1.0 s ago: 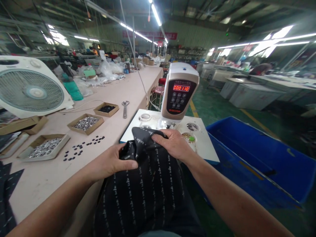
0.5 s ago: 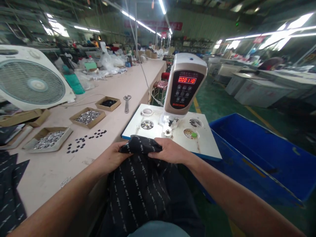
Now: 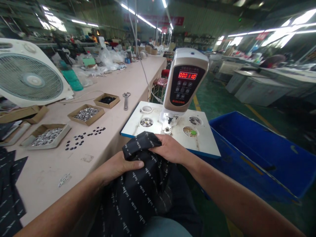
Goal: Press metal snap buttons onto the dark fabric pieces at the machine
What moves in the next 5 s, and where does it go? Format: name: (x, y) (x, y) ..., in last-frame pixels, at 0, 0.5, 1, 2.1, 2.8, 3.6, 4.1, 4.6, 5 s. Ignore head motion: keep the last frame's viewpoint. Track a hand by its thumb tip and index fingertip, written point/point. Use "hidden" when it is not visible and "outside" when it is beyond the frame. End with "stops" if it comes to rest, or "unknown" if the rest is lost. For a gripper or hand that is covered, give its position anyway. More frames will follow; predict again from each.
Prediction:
dark printed fabric piece: (141, 174) (139, 174) (143, 174) (139, 176) (135, 179) (138, 173) (145, 176) (141, 173) (140, 175)
black snap button cap: hidden hidden hidden hidden hidden hidden (97, 129) (98, 130) (106, 146)
left hand: (143, 160)/(145, 150) (143, 155)/(144, 147) (144, 153)/(146, 149) (140, 163)/(144, 161) (135, 167)/(139, 161) (123, 187)/(124, 187) (137, 193)/(135, 194) (138, 193)/(136, 195) (136, 195)/(134, 194)
right hand: (149, 148)/(143, 144) (145, 157)/(144, 147) (145, 159)/(144, 156) (146, 166)/(143, 161) (139, 166)/(137, 163) (134, 162)/(130, 149) (98, 133)/(98, 134) (99, 131)/(99, 133) (106, 144)/(108, 145)

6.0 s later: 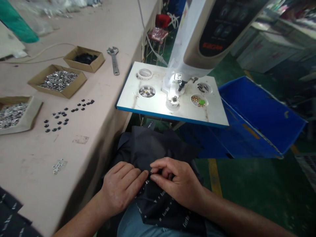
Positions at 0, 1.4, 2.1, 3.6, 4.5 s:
dark printed fabric piece: (156, 184) (150, 188) (149, 188) (145, 178) (143, 171)
left hand: (142, 183)/(149, 175) (137, 182)/(143, 178) (139, 173)/(142, 173) (147, 181)/(138, 184) (145, 175)/(140, 177)
right hand: (152, 176)/(150, 167) (149, 175)/(142, 165) (146, 224)/(139, 169) (147, 180)/(139, 167) (146, 170)/(140, 158)

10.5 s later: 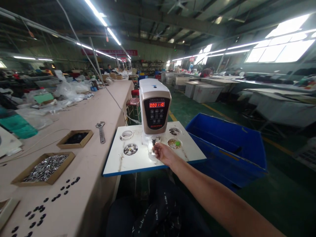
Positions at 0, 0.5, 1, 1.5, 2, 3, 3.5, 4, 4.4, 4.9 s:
dark printed fabric piece: hidden (156, 209) (169, 195) (161, 169) (155, 162) stops
right hand: (156, 144)/(155, 145) (155, 209)/(146, 185) (163, 184)/(161, 180) (159, 159)/(160, 160) (156, 149)/(156, 148) (158, 149)/(155, 142) (163, 149)/(154, 147) (156, 146)/(155, 147) (159, 151)/(155, 147) (155, 147)/(154, 147)

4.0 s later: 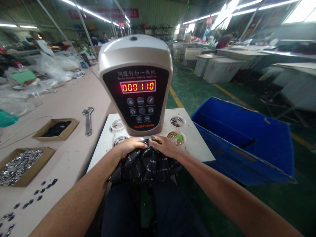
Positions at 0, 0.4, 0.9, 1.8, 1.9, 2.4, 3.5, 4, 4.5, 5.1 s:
right hand: (149, 145)/(150, 143) (154, 150)/(150, 144) (149, 145)/(148, 143) stops

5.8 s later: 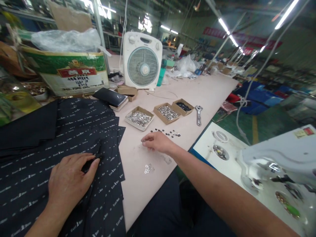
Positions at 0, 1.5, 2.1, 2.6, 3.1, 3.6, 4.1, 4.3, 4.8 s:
dark printed fabric piece: (59, 165) outside outside outside (179, 220) (197, 215) (211, 223) (209, 232) (206, 231)
pinch of silver snap parts: (144, 142) (147, 158) stops
left hand: (97, 160)/(94, 159) (113, 196)/(97, 195) unknown
right hand: (143, 143)/(140, 141) (113, 228)/(117, 230) outside/(92, 232) outside outside/(276, 233) (267, 222)/(262, 221) (271, 231)/(266, 227) (268, 232)/(259, 224) (272, 234)/(267, 233)

